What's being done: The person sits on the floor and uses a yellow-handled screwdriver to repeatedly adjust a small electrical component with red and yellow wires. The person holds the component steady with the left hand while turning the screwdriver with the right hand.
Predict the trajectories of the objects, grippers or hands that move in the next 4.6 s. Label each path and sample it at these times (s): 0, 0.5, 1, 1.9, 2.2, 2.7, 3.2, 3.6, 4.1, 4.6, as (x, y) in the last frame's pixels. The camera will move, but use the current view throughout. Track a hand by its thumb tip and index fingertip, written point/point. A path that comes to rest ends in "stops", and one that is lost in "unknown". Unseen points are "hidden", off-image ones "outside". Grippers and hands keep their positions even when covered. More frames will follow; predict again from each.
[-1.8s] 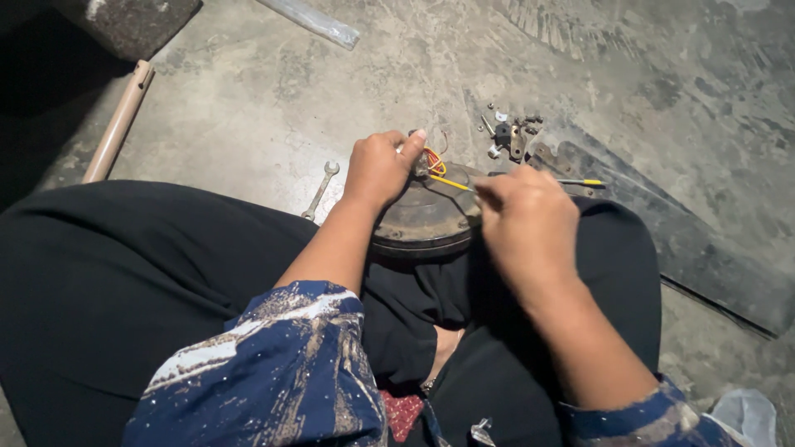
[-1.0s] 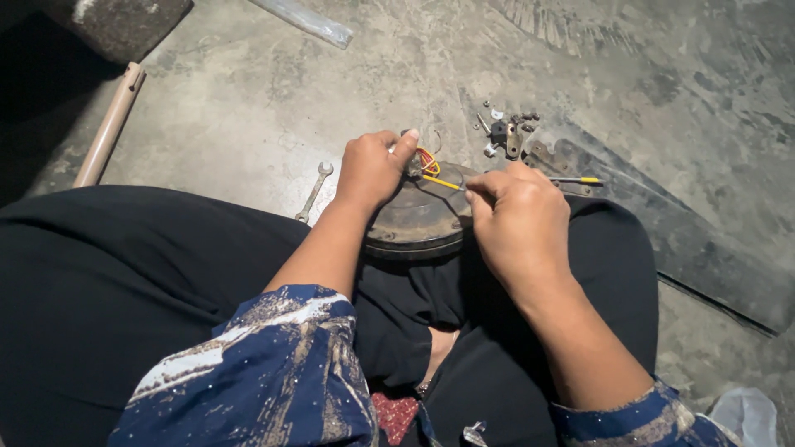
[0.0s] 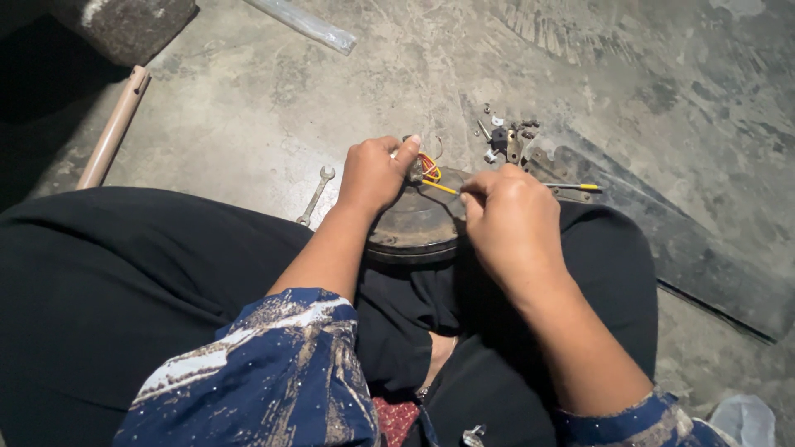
green-handled screwdriver with yellow shaft: (452, 191) (443, 190) (442, 188) (432, 194) (433, 195) (452, 205) (457, 206) (449, 204) (454, 206) (456, 205)
right hand: (463, 197)/(467, 188) (467, 208)/(464, 206) (465, 216)/(456, 192) (447, 222)/(448, 220) (450, 227)/(445, 204) (460, 218)/(462, 200) (467, 217)/(466, 207) (459, 213)/(456, 206) (467, 212)/(462, 220) (469, 208)/(459, 219)

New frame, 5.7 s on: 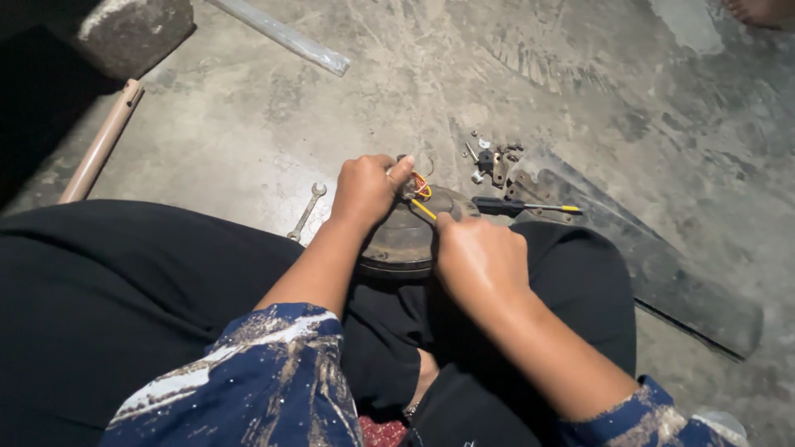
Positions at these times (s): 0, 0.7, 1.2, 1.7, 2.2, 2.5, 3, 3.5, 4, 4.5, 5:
green-handled screwdriver with yellow shaft: (431, 215) (449, 219) (447, 222) (444, 224) (441, 219) (432, 216) (434, 217) (449, 225) (450, 231) (446, 236) (462, 230)
right hand: (452, 239)/(452, 239) (455, 230)/(459, 220) (460, 219)/(457, 227) (451, 218)/(443, 238) (448, 230)/(457, 228) (443, 243)/(448, 246) (426, 221)/(463, 218) (465, 227)/(452, 206) (458, 225)/(437, 205) (459, 235)/(444, 242) (476, 244)/(475, 226)

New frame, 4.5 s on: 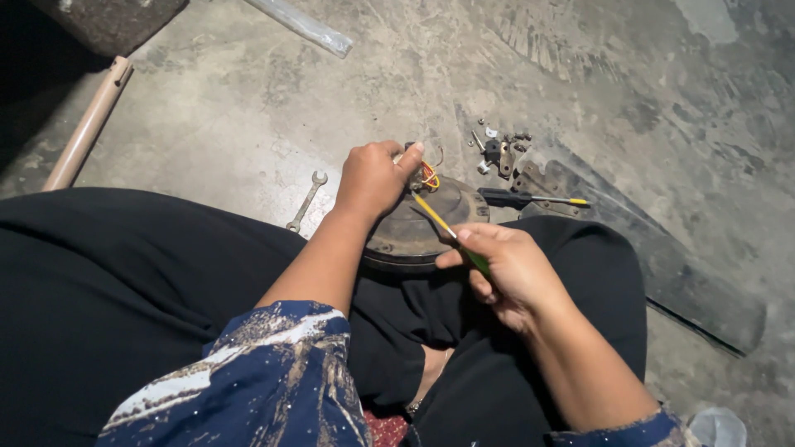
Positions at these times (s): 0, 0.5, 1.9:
green-handled screwdriver with yellow shaft: (451, 232) (469, 227) (438, 213)
right hand: (465, 232)/(448, 239) (483, 243)/(482, 224) (448, 235)/(447, 220)

